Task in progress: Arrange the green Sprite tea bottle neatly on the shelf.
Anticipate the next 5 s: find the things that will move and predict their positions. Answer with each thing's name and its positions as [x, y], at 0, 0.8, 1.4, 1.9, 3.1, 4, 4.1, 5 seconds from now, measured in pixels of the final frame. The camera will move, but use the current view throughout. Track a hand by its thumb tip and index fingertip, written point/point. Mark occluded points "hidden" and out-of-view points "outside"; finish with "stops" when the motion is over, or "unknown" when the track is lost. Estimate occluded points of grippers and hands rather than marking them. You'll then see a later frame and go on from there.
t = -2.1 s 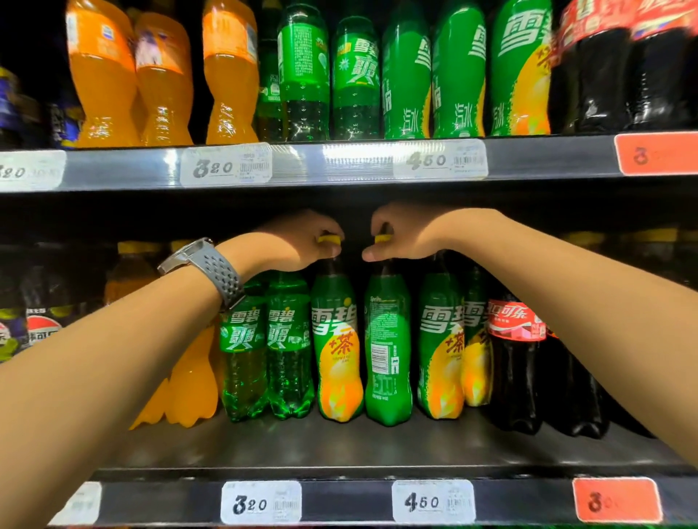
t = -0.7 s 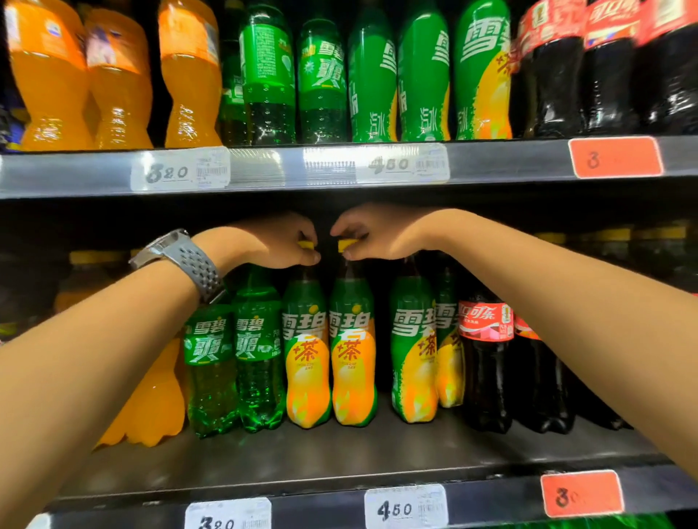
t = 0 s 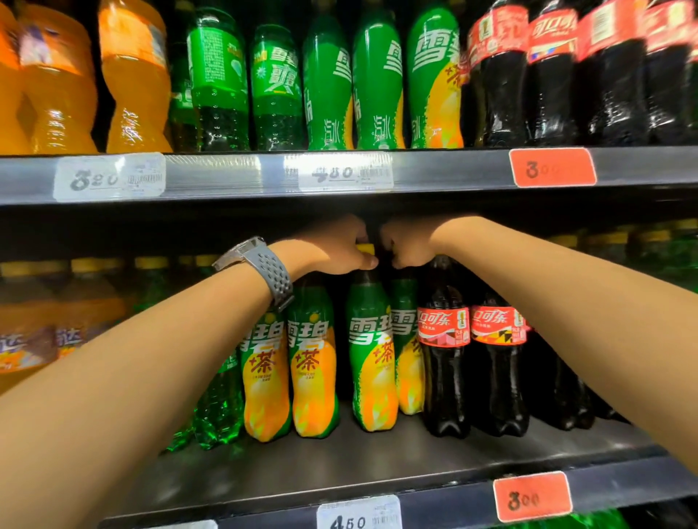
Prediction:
green and yellow Sprite tea bottle: [265, 365] [265, 365] [265, 365] [265, 365] [265, 365] [265, 365] [265, 365] [253, 354]
green and yellow Sprite tea bottle: [372, 347] [363, 349] [339, 364] stops
green and yellow Sprite tea bottle: [408, 338] [404, 341] [382, 363] stops
small green Sprite bottle: [180, 420] [180, 420] [180, 420] [180, 420] [101, 373] [145, 390] stops
small green Sprite bottle: [218, 387] [218, 387] [218, 387] [218, 387] [191, 358] [200, 359] [198, 357] [200, 380]
left hand: [376, 261]/[361, 254] [365, 259]/[361, 249] [148, 241]/[157, 228] [116, 312]/[112, 253] [152, 313]/[152, 248] [181, 252]/[184, 241] [209, 248]/[210, 237] [262, 262]/[254, 256]
right hand: [393, 264]/[392, 253] [383, 258]/[394, 259] [200, 272]/[199, 239] [159, 347]/[132, 252] [187, 328]/[174, 271] [205, 253]/[225, 250] [240, 254]/[265, 251] [280, 262]/[286, 251]

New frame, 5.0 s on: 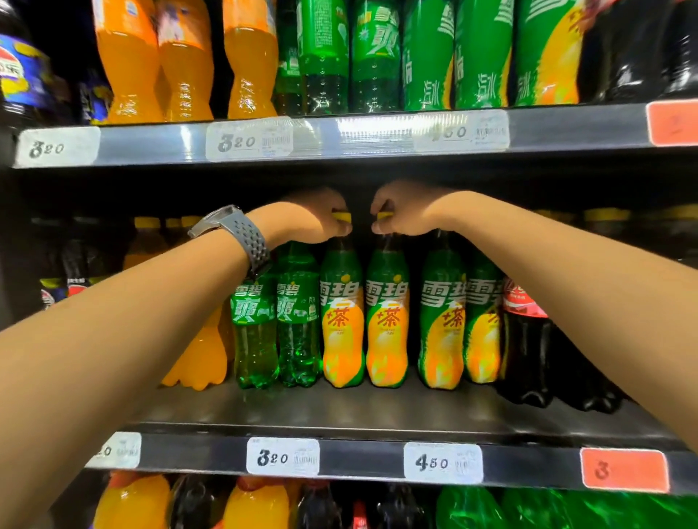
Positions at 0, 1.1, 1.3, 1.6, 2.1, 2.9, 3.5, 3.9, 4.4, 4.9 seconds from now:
green and yellow Sprite tea bottle: [442, 313] [442, 313] [445, 311] [438, 310] [435, 311] [430, 314] [433, 313] [433, 315] [431, 322] [431, 322]
left hand: [352, 225]/[342, 220] [409, 223]/[401, 226] [447, 209]/[426, 216] [446, 227]/[431, 227] [445, 219]/[435, 225] [434, 199]/[412, 222] [407, 201]/[388, 212] [409, 203]/[388, 209] [366, 210]/[352, 222] [361, 202]/[350, 212]
right hand: [370, 226]/[372, 216] [430, 198]/[451, 212] [467, 231]/[483, 226] [456, 227]/[469, 222] [458, 222]/[478, 225] [441, 217]/[452, 204] [413, 219]/[424, 220] [412, 220]/[419, 216] [361, 234]/[376, 220] [362, 226]/[373, 215]

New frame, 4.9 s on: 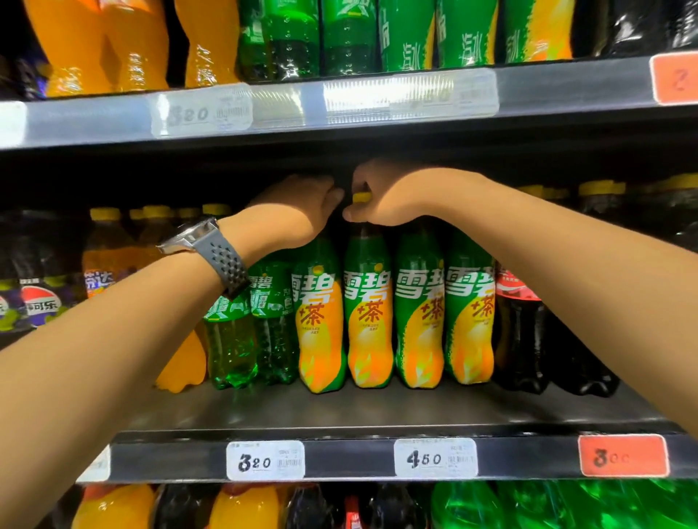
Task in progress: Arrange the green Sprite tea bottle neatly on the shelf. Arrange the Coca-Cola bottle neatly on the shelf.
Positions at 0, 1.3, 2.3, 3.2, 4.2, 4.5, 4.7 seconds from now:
green and yellow Sprite tea bottle: [318, 309] [340, 316] stops
green and yellow Sprite tea bottle: [369, 304] [386, 317] stops
small green Sprite bottle: [230, 316] [200, 312] [217, 325] [217, 325] hidden hidden hidden
small green Sprite bottle: [275, 309] [253, 307] [266, 312] [266, 312] hidden hidden hidden
orange Fanta bottle: hidden [111, 332] [93, 319] [87, 292] hidden hidden hidden
orange Fanta bottle: [180, 344] [180, 344] [141, 316] [145, 280] hidden hidden hidden
small Coca-Cola bottle: [521, 305] [521, 305] [521, 305] [521, 305] [527, 294] stops
small Coca-Cola bottle: [591, 301] [591, 301] [591, 301] [591, 301] [584, 292] stops
left hand: [339, 184]/[329, 195] [222, 180]/[223, 185] [115, 238]/[124, 219] [378, 167]/[373, 148] [558, 203]/[529, 199] [556, 220]/[532, 197] [558, 217]/[534, 192]
right hand: [340, 209]/[354, 198] [225, 200]/[239, 197] [138, 217]/[138, 201] [394, 165]/[400, 159] [576, 224]/[556, 188] [576, 222]/[554, 186] [565, 247]/[584, 222]

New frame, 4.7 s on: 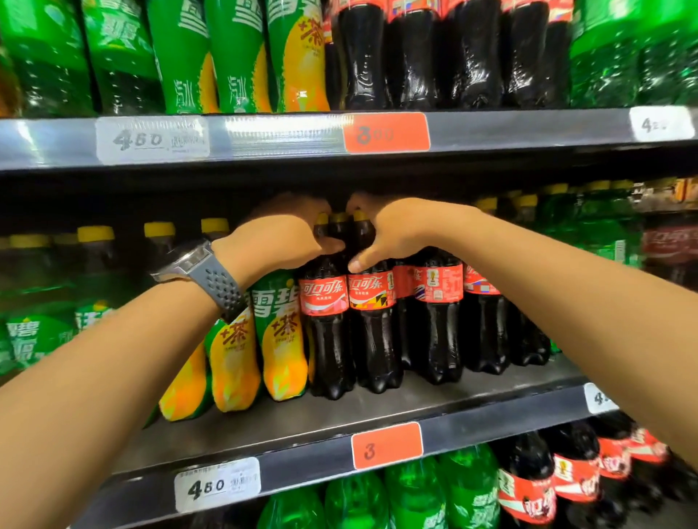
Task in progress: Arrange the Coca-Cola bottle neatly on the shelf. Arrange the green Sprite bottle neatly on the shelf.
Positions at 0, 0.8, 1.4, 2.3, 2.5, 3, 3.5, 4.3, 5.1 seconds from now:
small Coca-Cola bottle: [326, 310] [342, 322] [342, 322] [342, 322] [342, 322] [342, 322] hidden hidden hidden
small Coca-Cola bottle: [437, 299] [437, 299] [450, 298] [455, 297] [465, 304] [465, 304] [465, 304] [465, 304] hidden
small Coca-Cola bottle: [530, 316] [530, 316] [530, 316] [530, 316] [530, 316] [527, 285] [530, 285] [521, 291] [521, 291]
left hand: [345, 241]/[331, 218] [447, 207]/[431, 173] [465, 212]/[433, 212] [457, 221]/[441, 213] [488, 209]/[476, 196] [513, 229]/[492, 203] [542, 214]/[526, 185] [559, 199]/[556, 181] [576, 195]/[550, 190]
right hand: [346, 268]/[374, 243] [444, 200]/[437, 192] [481, 220]/[462, 212] [487, 238]/[457, 196] [492, 197]/[479, 177] [515, 219]/[498, 210] [545, 183]/[531, 172] [569, 207]/[566, 191] [576, 199]/[573, 186]

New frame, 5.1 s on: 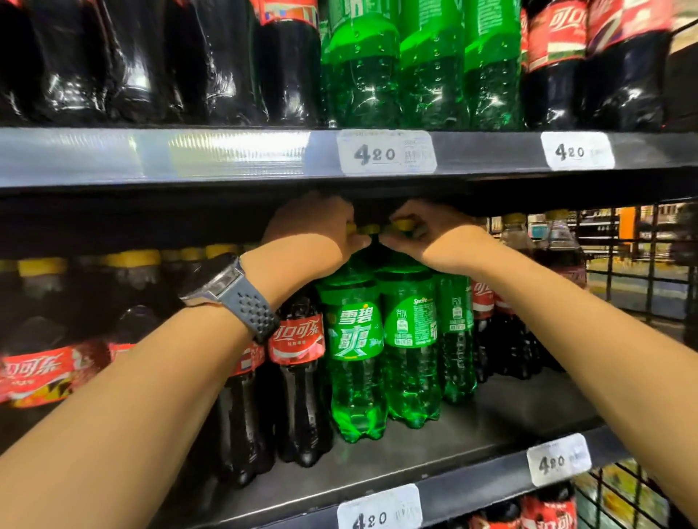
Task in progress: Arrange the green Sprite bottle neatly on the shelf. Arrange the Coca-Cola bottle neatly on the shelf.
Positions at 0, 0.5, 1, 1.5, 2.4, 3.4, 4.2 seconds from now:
large green Sprite bottle: [410, 327] [401, 328] [423, 329] [448, 325] [481, 338] stops
large green Sprite bottle: [456, 316] [456, 316] [456, 316] [463, 313] [482, 314] [538, 316] [538, 316]
large Coca-Cola bottle: [483, 309] [483, 309] [483, 309] [483, 309] [483, 309] [493, 302] [526, 309]
large Coca-Cola bottle: [516, 316] [516, 316] [516, 316] [516, 316] [516, 316] [517, 301] [538, 304]
left hand: [372, 235]/[350, 228] [362, 232]/[344, 229] [358, 237]/[337, 235] [422, 237]/[405, 236] [449, 231]/[439, 224] [487, 226]/[467, 221] [497, 223]/[488, 223]
right hand: [380, 240]/[387, 222] [385, 240]/[378, 219] [389, 243]/[372, 217] [426, 230]/[428, 218] [470, 215]/[462, 208] [503, 227]/[498, 208] [521, 219]/[510, 204]

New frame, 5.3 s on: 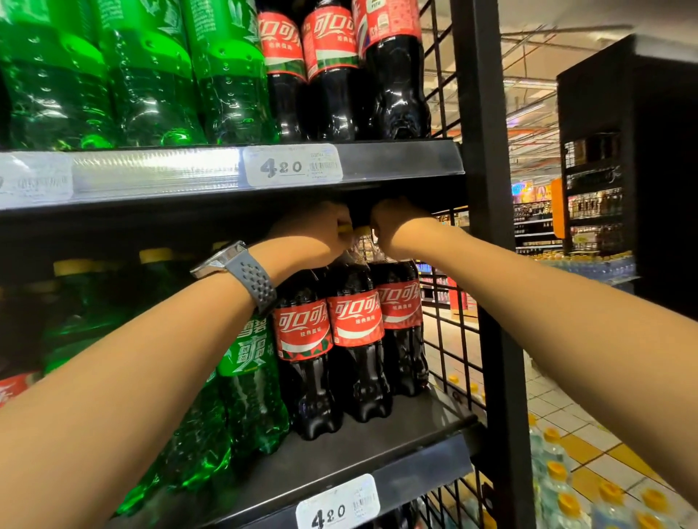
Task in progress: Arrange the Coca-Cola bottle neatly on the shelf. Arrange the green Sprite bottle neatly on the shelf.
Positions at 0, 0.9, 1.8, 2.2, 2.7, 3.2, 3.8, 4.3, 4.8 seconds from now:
large Coca-Cola bottle: [400, 310] [407, 325] hidden hidden hidden hidden hidden hidden hidden
large Coca-Cola bottle: [393, 49] [393, 49] [393, 49] [374, 24] [383, 40] [393, 26] [404, 20] stops
large Coca-Cola bottle: [284, 60] [284, 60] [284, 60] [284, 60] [284, 60] [283, 73] [279, 80] [284, 75] [285, 76]
left hand: [358, 233]/[349, 228] [343, 265]/[334, 252] [225, 55]/[233, 55] [183, 41]/[186, 24] [296, 34]/[298, 3] outside outside outside outside
right hand: [384, 238]/[377, 232] [354, 249]/[364, 249] [327, 89]/[324, 78] [342, 54]/outside [365, 92]/[407, 6] [376, 90]/[394, 18] [361, 105]/outside [403, 103]/[413, 8] [353, 102]/[351, 43]

